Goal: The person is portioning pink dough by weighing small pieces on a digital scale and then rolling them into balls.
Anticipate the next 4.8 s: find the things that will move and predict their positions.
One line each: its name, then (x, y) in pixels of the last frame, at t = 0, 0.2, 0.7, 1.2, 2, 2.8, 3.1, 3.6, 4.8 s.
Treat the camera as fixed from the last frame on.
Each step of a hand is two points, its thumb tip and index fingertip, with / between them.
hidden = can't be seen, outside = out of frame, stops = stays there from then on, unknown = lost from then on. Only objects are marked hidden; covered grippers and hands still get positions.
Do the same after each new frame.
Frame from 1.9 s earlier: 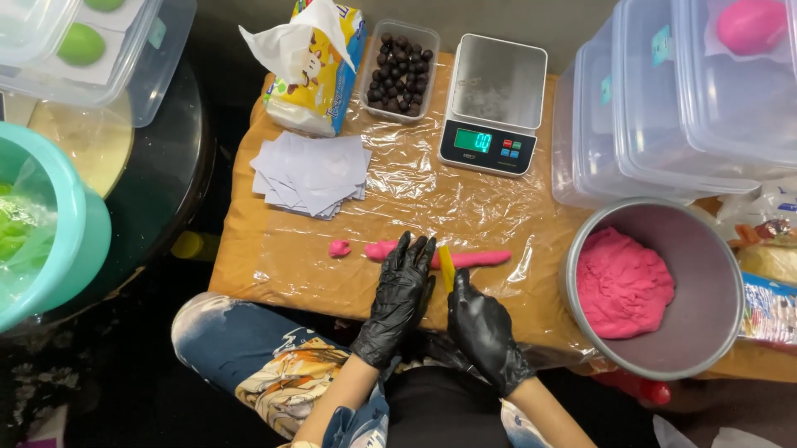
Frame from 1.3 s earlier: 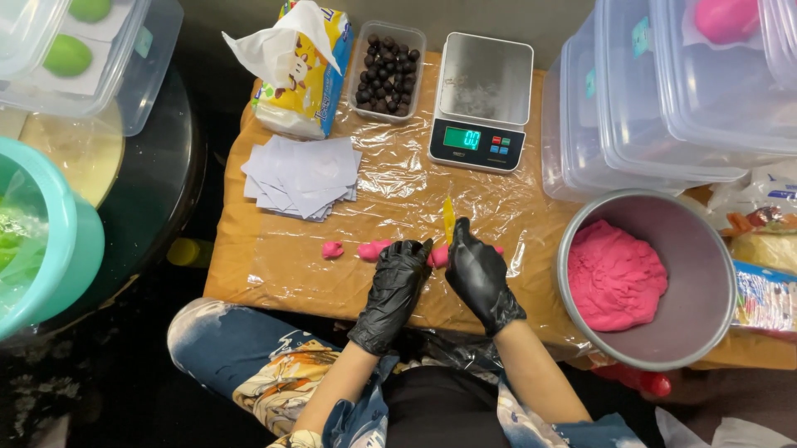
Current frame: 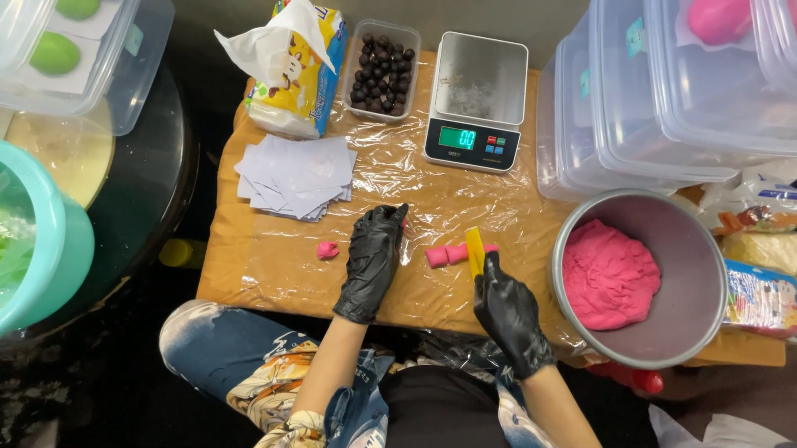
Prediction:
yellow dough scraper: (474, 251) (493, 276) (488, 218) (500, 243) (377, 172) stops
oblong pink dough piece: (367, 251) (367, 251) (367, 251) (367, 251) (367, 251) (367, 251) (375, 230) (389, 191) (483, 83)
left hand: (403, 225)/(406, 205) (400, 233)/(407, 202) (416, 291)/(428, 277) (409, 297)/(423, 290) (413, 287)/(399, 285) (408, 294)/(421, 286) (411, 288)/(404, 278) (405, 297)/(419, 288) (405, 297)/(418, 286)
right hand: (478, 283)/(485, 256) (496, 294)/(510, 271) (487, 240)/(499, 219) (496, 262)/(516, 232) (317, 251)/(315, 218) (439, 87)/(431, 70) (350, 248)/(364, 254) (387, 201)/(385, 170) (389, 220)/(387, 203)

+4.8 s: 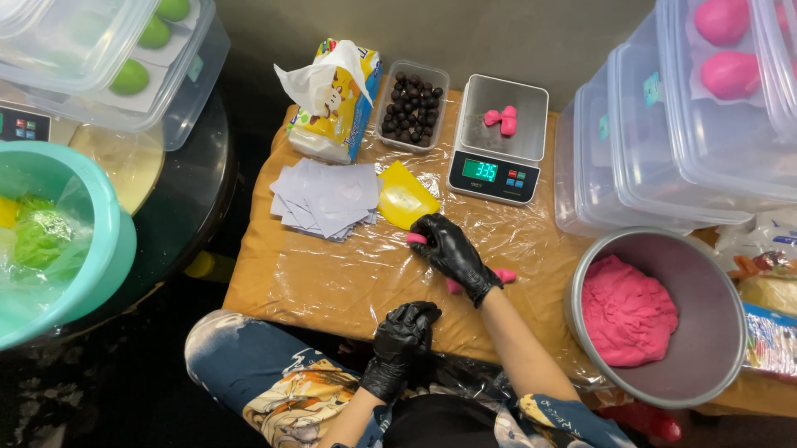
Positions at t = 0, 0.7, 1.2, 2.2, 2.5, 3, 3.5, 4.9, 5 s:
short pink dough piece: (417, 239) (495, 128) (496, 136) stops
small pink dough lump: hidden hidden hidden (451, 300) (445, 292) (488, 121) (478, 123) (475, 156) (449, 220)
left hand: (424, 319)/(437, 310) (424, 319)/(437, 311) (425, 315)/(437, 312) (446, 283)/(443, 272) (438, 290)/(437, 274) (438, 294)/(442, 273) (438, 294)/(444, 275) (430, 296)/(433, 274) (422, 294)/(411, 262)
right hand: (413, 243)/(412, 227) (510, 140)/(502, 132) (442, 296)/(430, 275) (436, 310)/(435, 278) (443, 290)/(440, 270) (485, 123)/(494, 118) (536, 180)/(543, 164) (470, 159)/(475, 152) (455, 215)/(448, 208)

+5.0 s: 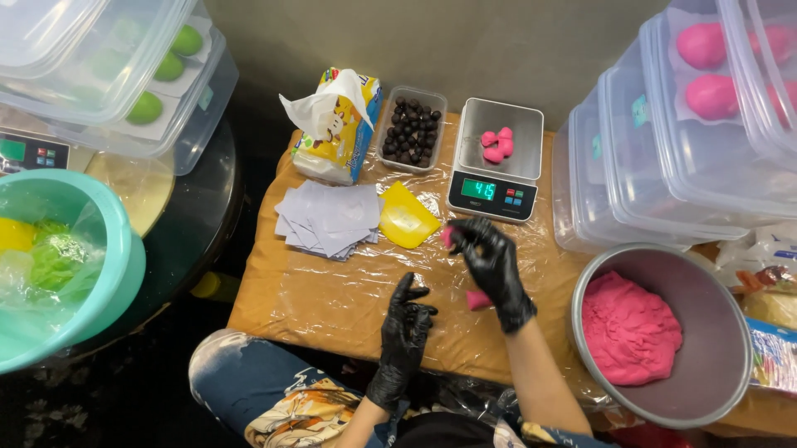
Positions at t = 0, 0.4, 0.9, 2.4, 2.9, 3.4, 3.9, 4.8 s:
small pink dough lump: (448, 235) (441, 317) (421, 319) (413, 309) (418, 315) (409, 307) (401, 308) (394, 307)
left hand: (424, 309)/(413, 277) (435, 314)/(438, 298) (426, 319)/(427, 307) (419, 313)/(416, 302) (421, 318)/(420, 305) (401, 312)/(408, 299) (410, 310)/(407, 295) (401, 306)/(400, 299)
right hand: (454, 230)/(448, 224) (441, 321)/(440, 306) (433, 321)/(425, 308) (488, 256)/(484, 244) (494, 178)/(501, 170) (485, 154)/(500, 152) (416, 316)/(409, 301) (479, 156)/(486, 146)

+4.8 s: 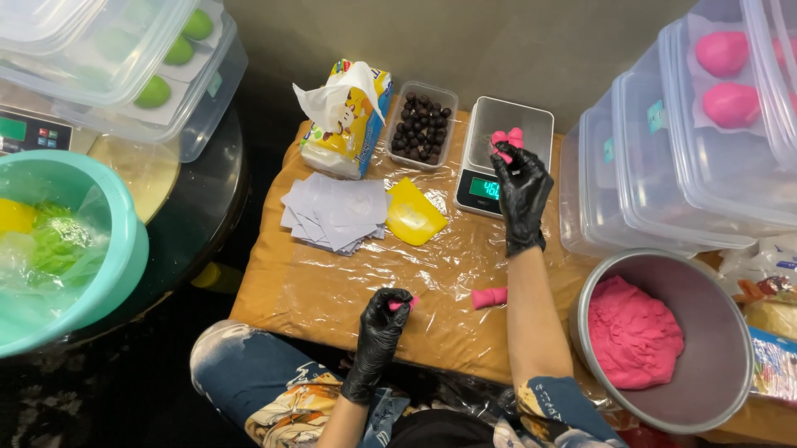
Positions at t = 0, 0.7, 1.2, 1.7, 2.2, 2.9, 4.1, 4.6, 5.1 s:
tiny pink dough piece: (502, 156) (490, 155) (490, 155) (490, 153) (434, 276) (424, 306) (483, 155) stops
left hand: (407, 303)/(406, 296) (410, 302)/(407, 299) (411, 299)/(412, 295) (402, 302)/(415, 305) (403, 298)/(403, 273) (419, 306)/(410, 292) (411, 299)/(414, 294) (415, 301)/(414, 292) (411, 295)/(407, 283)
right hand: (492, 155)/(499, 146) (556, 210)/(558, 206) (526, 210)/(531, 210) (491, 147)/(500, 138) (429, 281)/(427, 262) (414, 309)/(411, 299) (488, 142)/(495, 139) (541, 139)/(537, 134) (480, 212)/(483, 204)

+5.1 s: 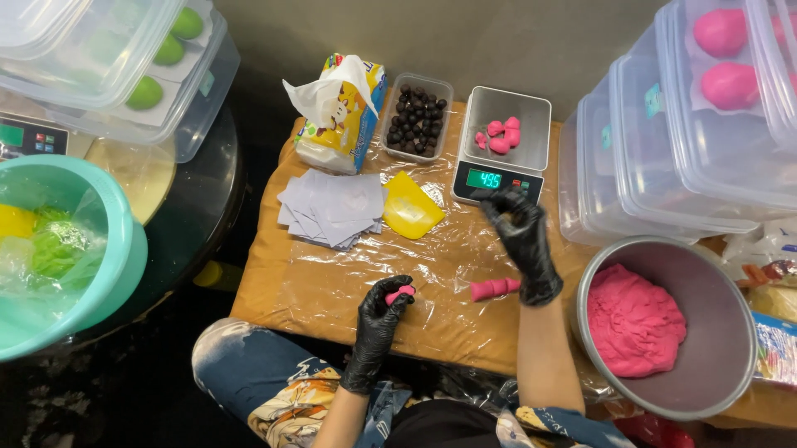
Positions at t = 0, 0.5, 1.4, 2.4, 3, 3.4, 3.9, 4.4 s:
right hand: (476, 203)/(479, 195) (409, 296)/(406, 290) (498, 193)/(498, 190) (537, 145)/(533, 138) (478, 211)/(479, 199) (470, 199)/(475, 203) (512, 149)/(523, 152) (524, 157)/(523, 150)

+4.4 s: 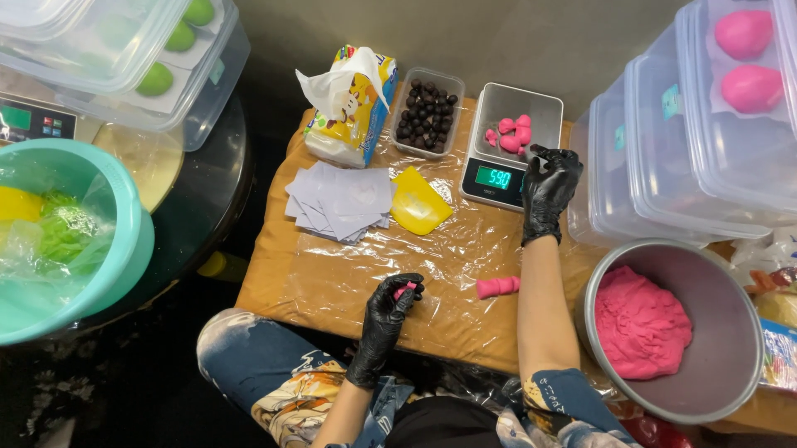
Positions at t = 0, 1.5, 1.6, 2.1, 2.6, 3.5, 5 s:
right hand: (533, 156)/(533, 150) (413, 297)/(411, 288) (417, 293)/(416, 288) (502, 177)/(503, 173) (509, 137)/(508, 140) (525, 144)/(534, 144) (463, 188)/(467, 189)

